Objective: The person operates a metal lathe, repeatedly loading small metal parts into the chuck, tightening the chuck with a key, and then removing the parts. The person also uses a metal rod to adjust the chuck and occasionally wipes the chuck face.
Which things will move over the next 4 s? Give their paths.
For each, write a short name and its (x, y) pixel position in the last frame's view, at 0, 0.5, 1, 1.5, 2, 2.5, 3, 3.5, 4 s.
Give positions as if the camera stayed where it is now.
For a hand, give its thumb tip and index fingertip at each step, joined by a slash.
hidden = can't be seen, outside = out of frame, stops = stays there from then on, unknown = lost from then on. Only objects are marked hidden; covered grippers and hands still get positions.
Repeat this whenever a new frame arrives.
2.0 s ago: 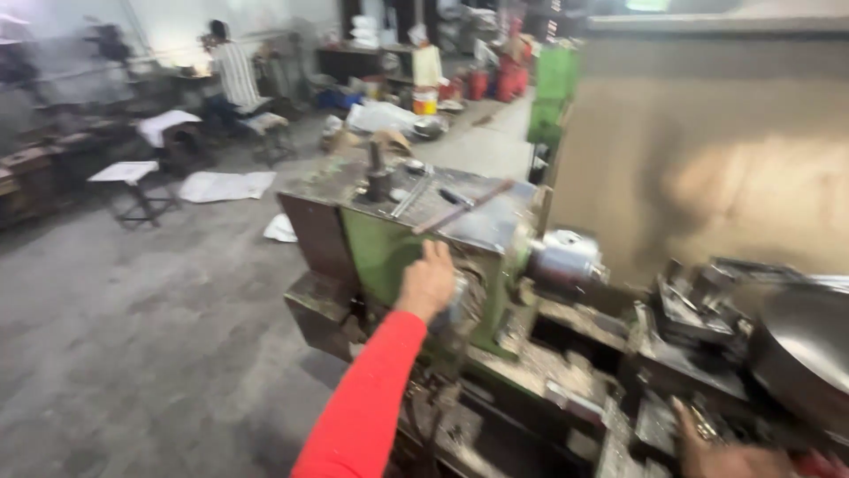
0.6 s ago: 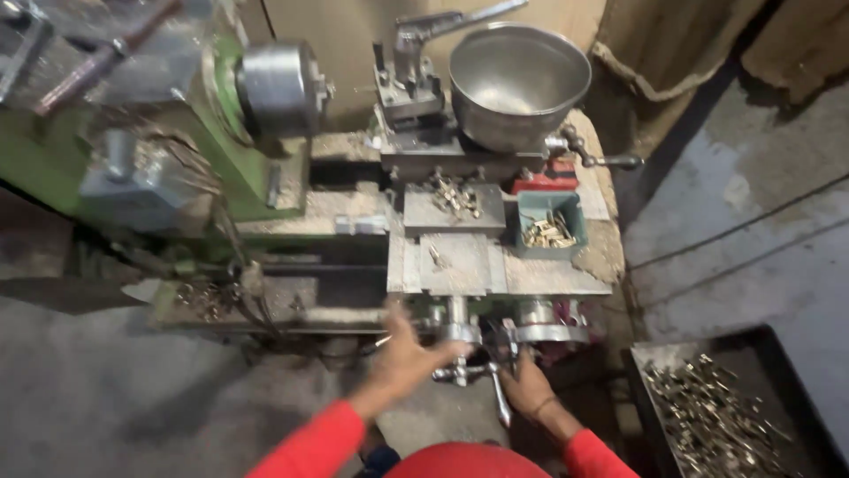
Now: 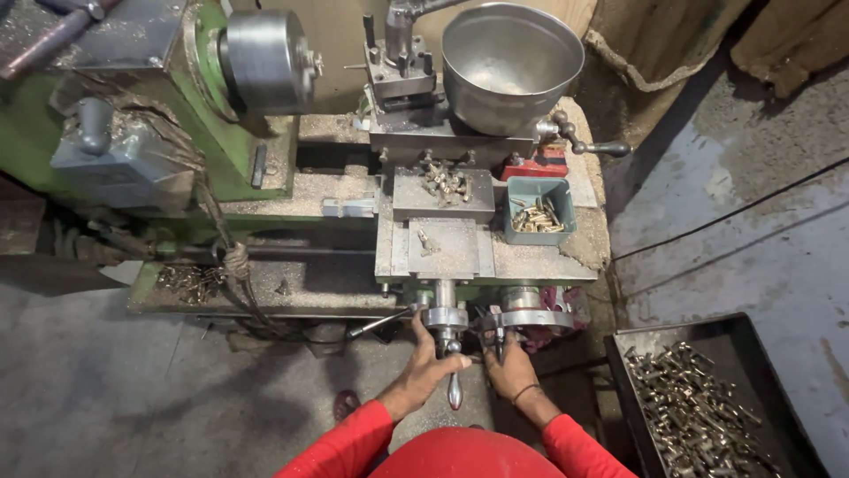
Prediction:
large steel carriage handwheel: (531, 320) (524, 322) (517, 318) (517, 318) (507, 314) stops
chrome cross-slide crank handle: (452, 364) (434, 363) stops
left hand: (463, 359)/(426, 309) (365, 432)/(353, 416) unknown
right hand: (487, 350)/(500, 336) (483, 351)/(494, 335) (498, 366)/(515, 348) (518, 338)/(519, 332) (543, 312)/(555, 302) (514, 324)/(547, 305) (516, 324)/(552, 304) (532, 320)/(550, 304) (495, 330)/(528, 300)

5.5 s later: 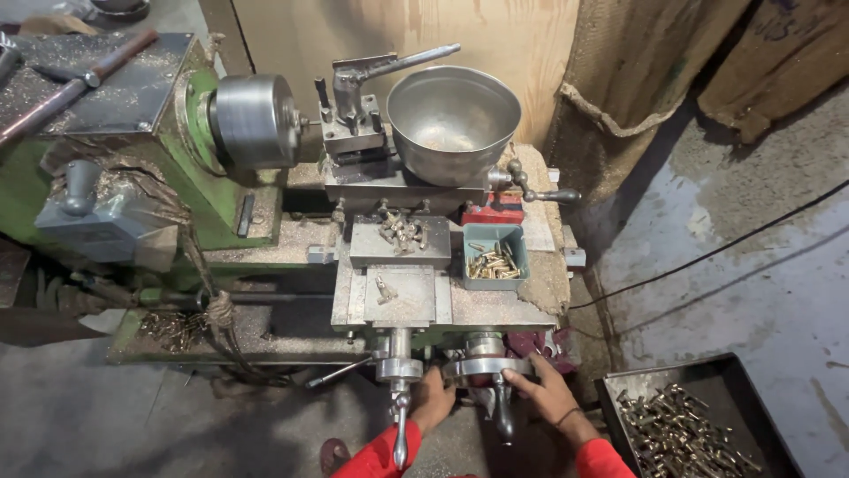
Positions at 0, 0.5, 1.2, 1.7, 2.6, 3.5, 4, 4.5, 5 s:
left hand: (454, 386)/(444, 375) (482, 396)/(452, 350) (456, 394)/(437, 366) (461, 391)/(461, 378) (452, 384)/(453, 367) (453, 384)/(452, 373) (415, 453)/(405, 438) (380, 472)/(364, 455) (386, 470)/(377, 457)
right hand: (512, 373)/(531, 356) (474, 381)/(517, 352) (494, 374)/(522, 352) (503, 377)/(530, 353) (492, 382)/(528, 356) (490, 382)/(502, 362) (465, 384)/(483, 366) (466, 387)/(487, 375) (454, 391)/(468, 392)

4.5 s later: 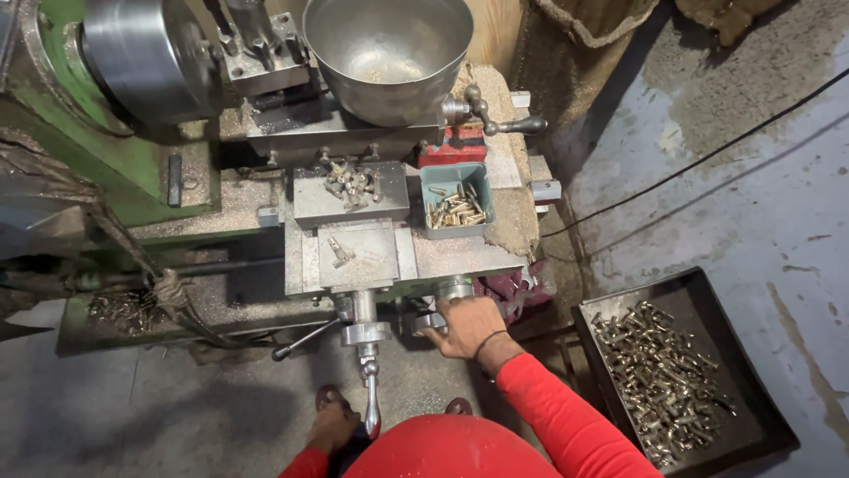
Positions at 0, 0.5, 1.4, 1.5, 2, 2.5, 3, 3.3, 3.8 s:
large steel carriage handwheel: (451, 319) (453, 318) (464, 309) (466, 308) (444, 320) (464, 310) stops
chrome cross-slide crank handle: (370, 380) (370, 380) (372, 369) (373, 369) (352, 375) (388, 370) (384, 366) (378, 368) (371, 366)
left hand: (357, 413)/(340, 400) (362, 412)/(352, 400) (399, 353)/(369, 333) (394, 358)/(369, 332) (362, 354)/(360, 335) (397, 364)/(344, 320) (392, 365)/(362, 325) (383, 367)/(368, 318) (370, 361)/(372, 327)
right hand: (426, 332)/(447, 315) (415, 337)/(429, 335) (406, 327)/(413, 323) (405, 328)/(413, 323) (442, 347)/(440, 295) (425, 372)/(444, 326) (446, 361)/(457, 334) (430, 363)/(443, 337) (495, 350)/(508, 327)

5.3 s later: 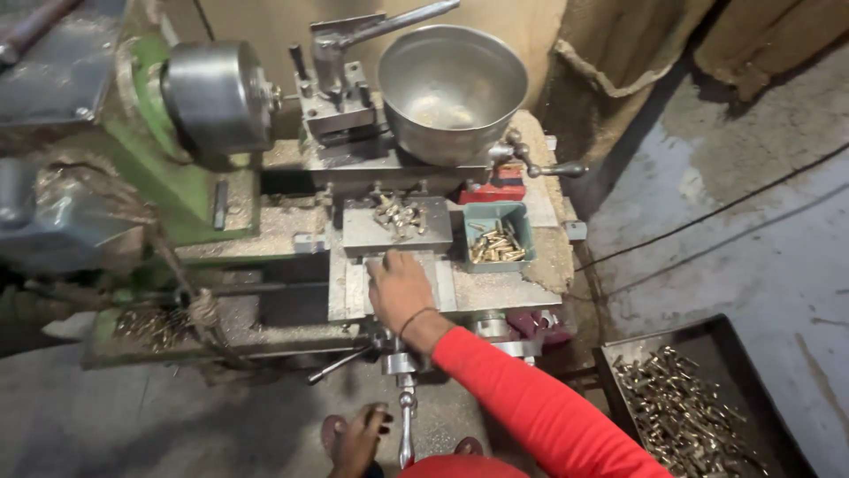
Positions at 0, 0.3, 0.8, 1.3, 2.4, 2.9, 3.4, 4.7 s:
chrome cross-slide crank handle: (406, 409) (406, 409) (406, 409) (406, 409) (406, 409) (406, 409) (406, 409) (440, 408)
small brass fitting: hidden (462, 295) (538, 338) (530, 319) (523, 300) hidden hidden hidden
left hand: (379, 407)/(384, 406) (391, 319)/(391, 308) (506, 254)/(496, 242) (503, 240)/(502, 226) (386, 352)/(375, 347) (382, 383)/(363, 349) (373, 387)/(359, 355) (458, 414)/(383, 346)
right hand: (374, 290)/(379, 268) (464, 306)/(462, 294) (540, 347)/(546, 330) (523, 326)/(529, 309) (513, 303)/(521, 296) (623, 365)/(626, 352) (624, 399)/(632, 390) (548, 358)/(540, 379)

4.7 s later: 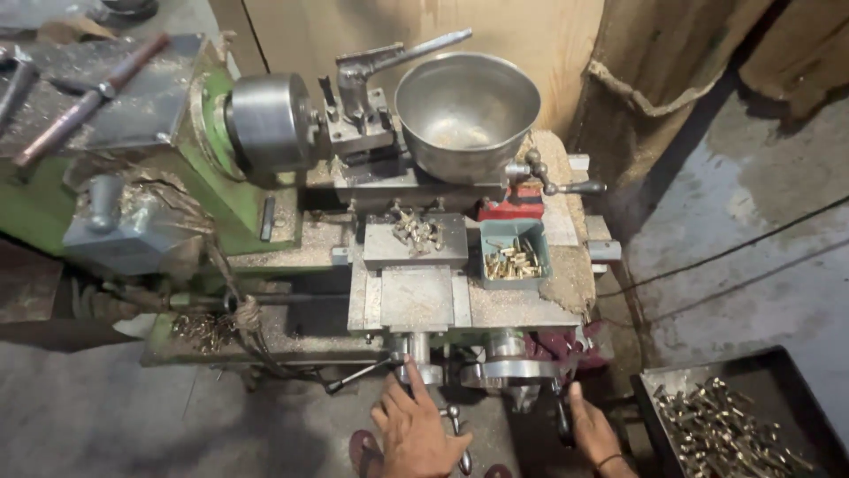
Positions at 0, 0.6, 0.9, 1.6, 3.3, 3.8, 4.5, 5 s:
T-handle chuck key: (100, 96) (100, 96) (100, 96) (100, 96) (100, 96) (100, 96) (100, 96) (149, 71)
large steel carriage handwheel: (512, 370) (511, 378) (503, 383) (477, 369) (365, 316) hidden hidden hidden
chrome cross-slide crank handle: (451, 425) (428, 424) (428, 424) (428, 424) hidden hidden hidden hidden
grey switch lever: (103, 203) (103, 203) (103, 201) (101, 196) (42, 211) stops
round steel lathe chuck: (273, 123) (273, 123) (273, 123) (273, 123) (233, 125) (225, 119) (216, 114) (208, 119)
left hand: (470, 433)/(398, 360) (402, 344)/(349, 320) (158, 224)/(108, 201) (109, 198)/(65, 188) (271, 132)/(242, 108) (277, 160)/(219, 105) (263, 152)/(224, 110) (274, 164)/(251, 127)
right hand: (573, 389)/(566, 412) (476, 423)/(497, 393) (529, 400)/(539, 395) (544, 403)/(567, 393) (471, 404)/(484, 395) (227, 252)/(240, 237) (90, 137)/(72, 97) (142, 85)/(140, 64)

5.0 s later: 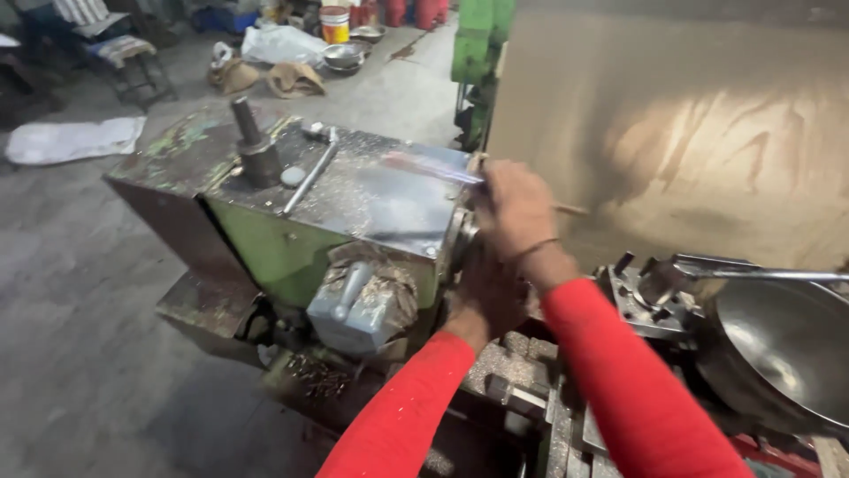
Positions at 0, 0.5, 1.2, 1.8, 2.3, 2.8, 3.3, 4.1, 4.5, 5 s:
T-handle chuck key: (471, 178) (529, 191) (530, 196) (524, 195) (530, 183) (534, 172) (492, 198) (492, 198) (515, 164) (500, 172)
small brass fitting: hidden hidden hidden hidden hidden hidden hidden hidden outside (519, 312)
left hand: (527, 288)/(519, 245) (523, 223)/(510, 179) (598, 265)/(540, 236) (532, 203)/(509, 200) (522, 192)/(516, 187) (530, 193)/(522, 179) (539, 262)/(535, 257) outside (549, 209)/(553, 176) (510, 201)/(503, 175)
right hand: (471, 195)/(483, 179) (524, 217)/(522, 180) (521, 371)/(548, 323) (682, 455)/(700, 441) unknown

